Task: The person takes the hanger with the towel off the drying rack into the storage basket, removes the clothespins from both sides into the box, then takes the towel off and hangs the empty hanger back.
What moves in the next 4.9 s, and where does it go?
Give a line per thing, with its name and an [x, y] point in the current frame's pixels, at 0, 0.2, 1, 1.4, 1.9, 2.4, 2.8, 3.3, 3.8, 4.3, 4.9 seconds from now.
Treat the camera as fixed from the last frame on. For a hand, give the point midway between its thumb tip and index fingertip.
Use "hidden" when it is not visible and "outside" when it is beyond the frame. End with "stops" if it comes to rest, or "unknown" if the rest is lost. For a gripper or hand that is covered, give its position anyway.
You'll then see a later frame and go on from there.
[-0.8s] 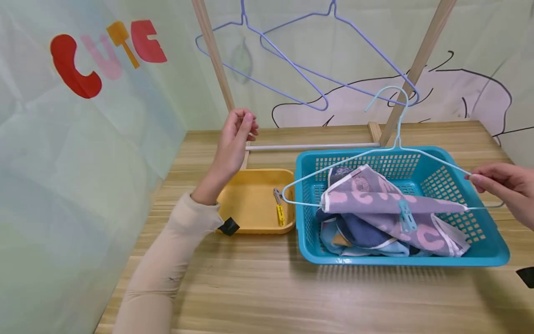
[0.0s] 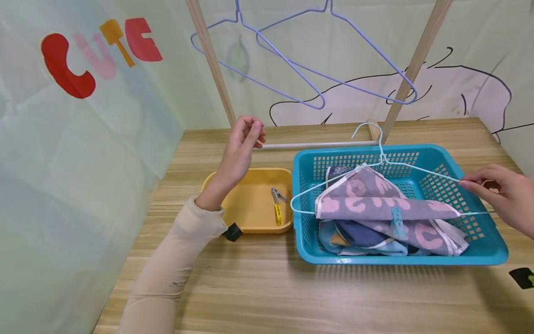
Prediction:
light blue wire hanger: [384, 162] [380, 165] [372, 170] stops
purple towel with pink letters: [386, 212] [384, 212] [381, 214] [427, 224] stops
left hand: [252, 127] [255, 130] [276, 144] [312, 172] [363, 214] [390, 233] [391, 233] [394, 227] [394, 213] [389, 216] [388, 211]
right hand: [448, 181] [443, 183] [434, 179] [451, 172] [446, 179] stops

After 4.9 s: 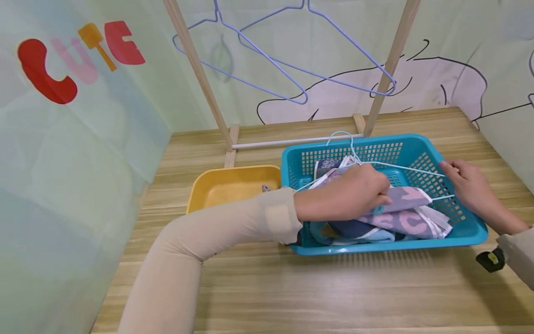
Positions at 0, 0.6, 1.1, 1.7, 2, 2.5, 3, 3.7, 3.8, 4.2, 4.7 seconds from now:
light blue clothespin: [379, 208] [367, 189] [339, 176] [281, 162] [262, 164] [252, 177] [261, 208] stops
left hand: [373, 201] [359, 197] [335, 182] [280, 166] [261, 169] [250, 173] [249, 172] [264, 170] [266, 170] [277, 173] [311, 181]
right hand: [428, 168] [428, 168] [428, 168] [429, 168] [428, 168] [428, 168] [429, 167] [435, 162] [432, 162] [416, 170] [418, 174]

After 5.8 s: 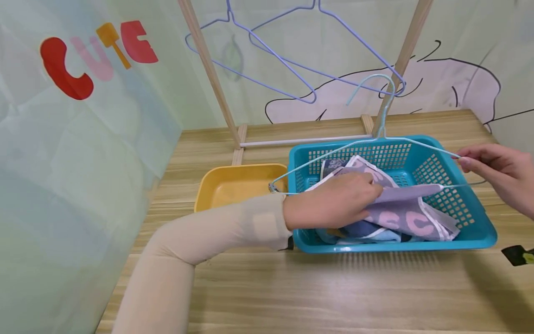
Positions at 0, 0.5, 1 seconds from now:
left hand: [362, 203] [361, 181] unknown

